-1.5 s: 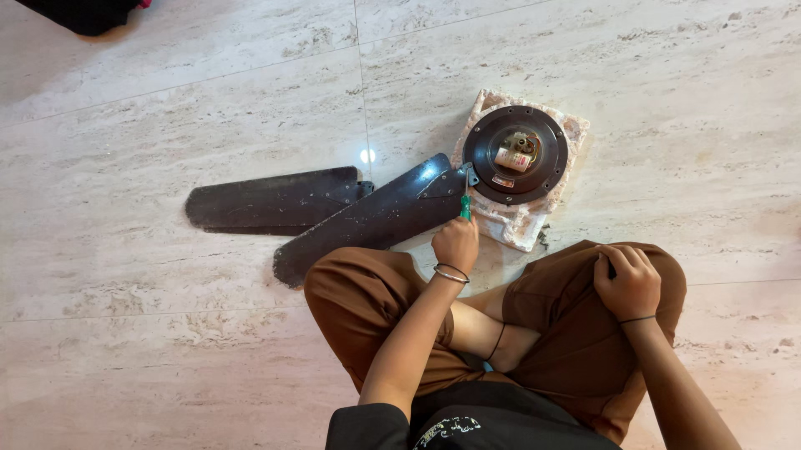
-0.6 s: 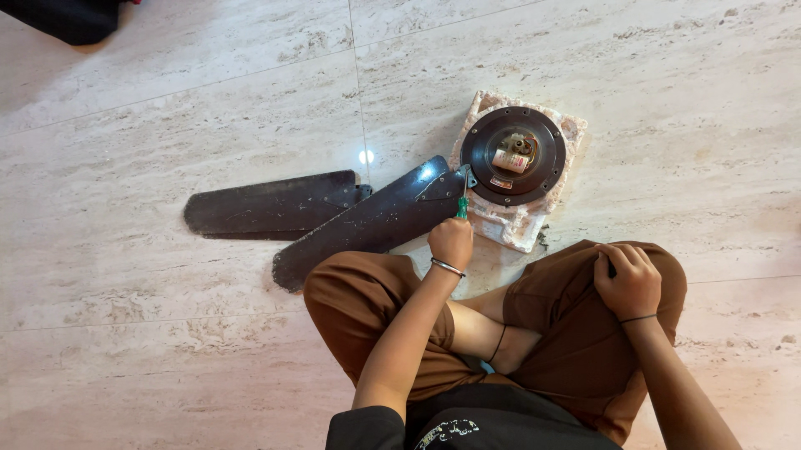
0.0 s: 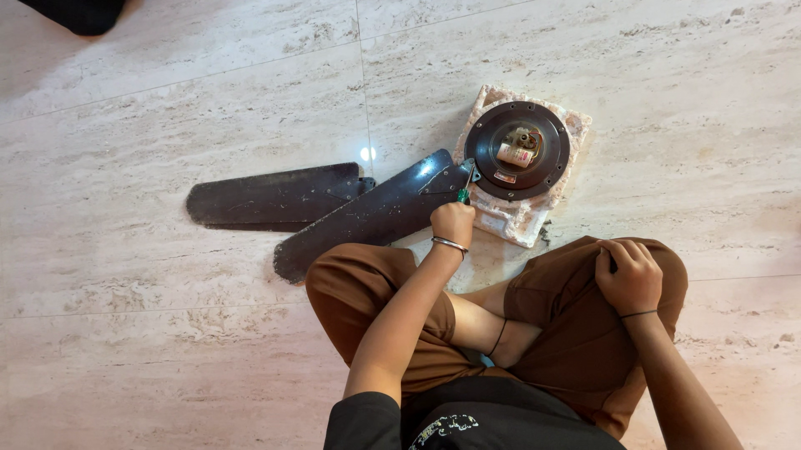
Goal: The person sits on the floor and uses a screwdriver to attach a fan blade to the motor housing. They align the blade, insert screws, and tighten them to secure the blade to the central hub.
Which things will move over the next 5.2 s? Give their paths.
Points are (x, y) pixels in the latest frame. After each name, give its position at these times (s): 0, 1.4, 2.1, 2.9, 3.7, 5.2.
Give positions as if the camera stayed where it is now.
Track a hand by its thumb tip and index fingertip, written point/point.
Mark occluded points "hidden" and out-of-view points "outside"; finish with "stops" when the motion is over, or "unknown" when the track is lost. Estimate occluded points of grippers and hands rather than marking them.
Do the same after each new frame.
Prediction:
green-handled screwdriver: (464, 193) (467, 195) (469, 203) (470, 212) (495, 166) (469, 156)
left hand: (458, 215)/(461, 217) (473, 218)/(474, 222) (462, 198)/(462, 194) (459, 169)/(464, 165) (463, 173)/(463, 162) (458, 169)/(462, 164)
right hand: (604, 247)/(601, 244) (467, 191)/(468, 191) (473, 194)/(471, 194) (477, 199)/(472, 197) (490, 168)/(502, 154) (474, 150)/(478, 144)

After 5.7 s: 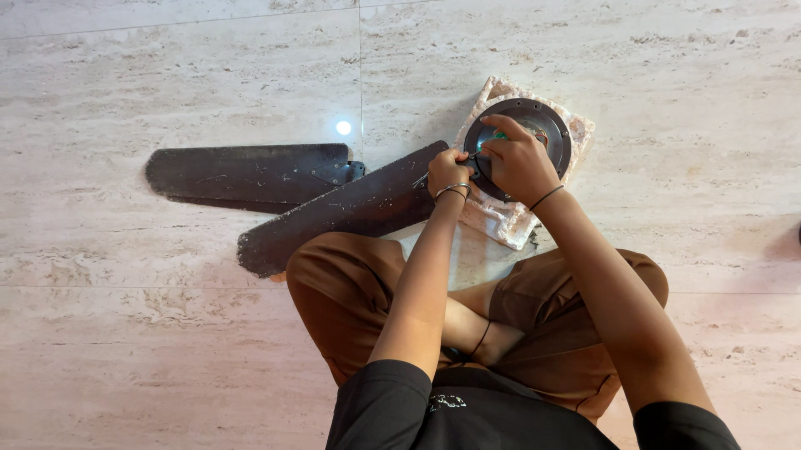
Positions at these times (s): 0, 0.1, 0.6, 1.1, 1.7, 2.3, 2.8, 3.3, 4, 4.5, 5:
green-handled screwdriver: (491, 143) (482, 151) (478, 153) (484, 149) (496, 156) (516, 223) (609, 272) (602, 271) (604, 271) (596, 274) (513, 287)
left hand: (463, 165)/(467, 157) (463, 165)/(466, 158) (466, 176)/(460, 161) (461, 168)/(465, 164) (461, 167)/(464, 161) (471, 165)/(472, 158) (474, 155)/(476, 156) (475, 152)/(475, 150) (474, 161)/(470, 148) (480, 222)/(478, 216) (479, 252)/(478, 255)
right hand: (493, 153)/(484, 149) (497, 153)/(481, 136) (489, 148)/(480, 141) (492, 145)/(487, 134) (495, 154)/(498, 148) (519, 242)/(528, 235) (611, 283)/(624, 283) (601, 281)/(614, 278) (601, 277)/(615, 275) (593, 278)/(602, 270) (519, 260)/(512, 244)

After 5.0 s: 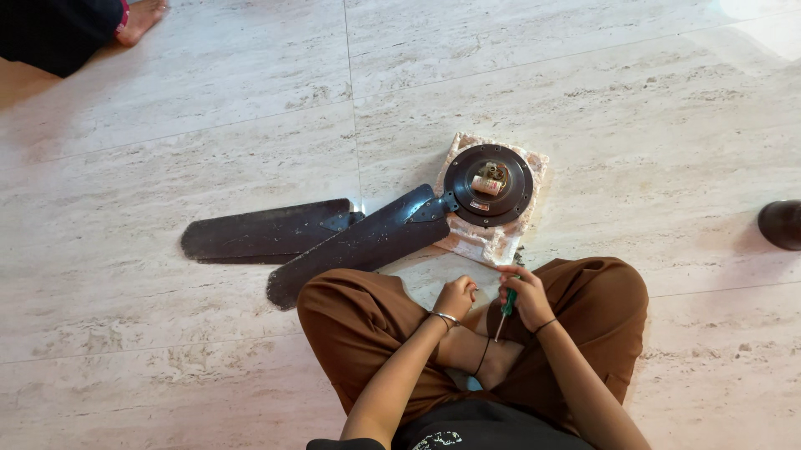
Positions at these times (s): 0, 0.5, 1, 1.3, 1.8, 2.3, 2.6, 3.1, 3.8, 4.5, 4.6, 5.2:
green-handled screwdriver: (507, 306) (521, 318) (541, 283) (535, 285) (538, 286) (544, 292) (559, 315) (542, 306) (543, 312) (533, 317) (531, 321) (489, 319)
dark fan blade: (362, 245) (362, 245) (362, 245) (361, 255) (367, 249) (324, 217) (292, 230) (286, 240) (280, 242) (276, 239) stops
left hand: (474, 284)/(474, 289) (484, 289)/(485, 300) (430, 261)/(409, 267) (403, 254)/(404, 256) (393, 255)/(389, 262) (358, 233)/(344, 228) (309, 246)/(308, 242) (314, 242)/(316, 243) (305, 244)/(309, 250) (314, 232)/(319, 242) (316, 229)/(321, 241) (329, 229)/(330, 235)
right hand: (505, 279)/(498, 268) (484, 287)/(490, 290) (512, 265)/(519, 273) (515, 260)/(518, 266) (525, 251)/(533, 242) (547, 255)/(551, 251) (577, 274)/(577, 277) (560, 268)/(561, 272) (555, 272)/(556, 273) (537, 277)/(540, 277) (536, 278)/(538, 278) (478, 271)/(490, 279)

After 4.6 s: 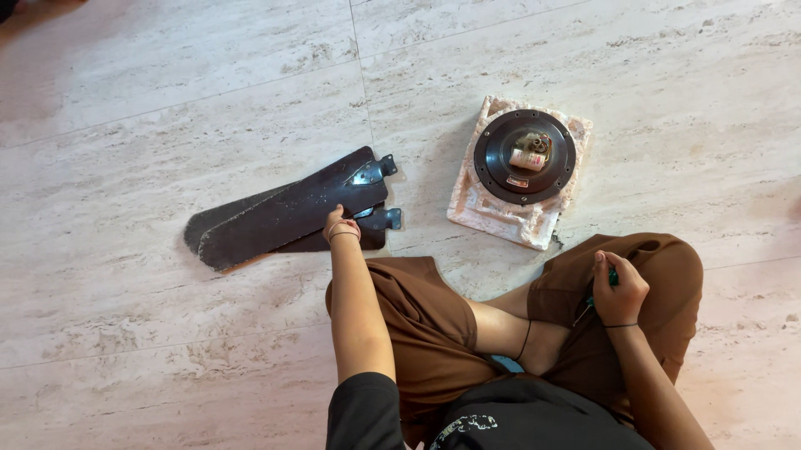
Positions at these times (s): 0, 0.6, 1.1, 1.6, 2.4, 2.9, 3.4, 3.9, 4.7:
green-handled screwdriver: (593, 299) (532, 293) (520, 276) (523, 271) (544, 255) stops
left hand: (336, 201)/(342, 214) (350, 200)/(352, 207) (350, 202)/(354, 207) (351, 203)/(354, 205) (353, 203)/(356, 204) (352, 204)/(354, 205) (356, 195)/(359, 198) (346, 192)/(351, 200) (329, 188)/(343, 201)
right hand: (600, 253)/(601, 253) (520, 242)/(531, 250) (515, 237)/(526, 244) (520, 231)/(531, 238) (543, 224)/(551, 231) (536, 222)/(549, 228) (540, 223)/(553, 231) stops

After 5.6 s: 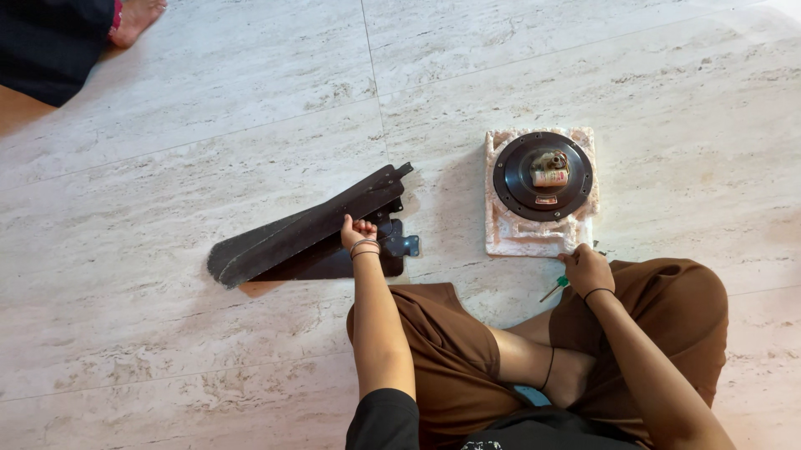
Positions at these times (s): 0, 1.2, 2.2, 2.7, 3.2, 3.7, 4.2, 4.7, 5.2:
green-handled screwdriver: (561, 284) (559, 284) (562, 285) (562, 278) (560, 273) (560, 271) (556, 266) (551, 273) (548, 275)
dark fan blade: (314, 228) (364, 209) (398, 230) (398, 223) (387, 216) (389, 224) (396, 232) (390, 246) (397, 242)
left hand: (341, 209)/(354, 222) (397, 215)/(404, 218) (441, 235)/(440, 241) (434, 232)/(429, 231) (431, 231)/(424, 227) (436, 236)/(429, 236) (439, 239)/(431, 236) (440, 241)/(431, 239) (445, 243)/(433, 241)
right hand: (559, 253)/(575, 259) (561, 252)/(574, 258) (565, 253)/(577, 258) (564, 250)/(575, 253) (566, 245)/(579, 250) (564, 244)/(578, 248) (561, 240)/(573, 244) (554, 239)/(565, 248) (546, 240)/(559, 248)

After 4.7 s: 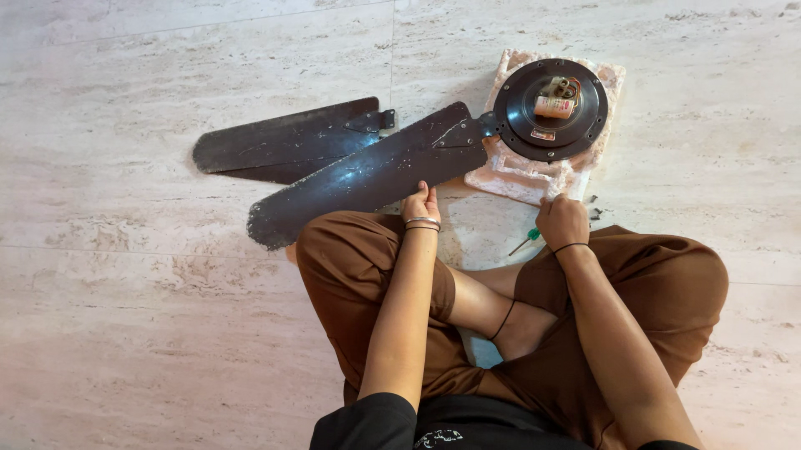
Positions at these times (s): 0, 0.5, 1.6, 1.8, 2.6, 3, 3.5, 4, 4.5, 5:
green-handled screwdriver: (532, 235) (528, 236) (611, 187) (647, 197) (635, 196) (632, 196) (640, 195) (648, 186) (584, 194) (579, 194)
dark fan blade: (372, 176) (382, 174) stops
left hand: (424, 180)/(415, 176) (429, 183)/(418, 179) (423, 183)/(425, 183) (441, 185)/(445, 187) (472, 208)/(472, 205) (469, 207)/(471, 205) (470, 205)/(472, 204) (464, 208)/(470, 205) stops
right hand: (545, 198)/(556, 211) (535, 198)/(549, 209) (603, 190)/(616, 185) (639, 192)/(653, 186) (630, 185)/(648, 186) (628, 186)/(645, 187) (632, 185)/(649, 186) (640, 169)/(642, 182) (575, 203)/(593, 196) (581, 205)/(587, 200)

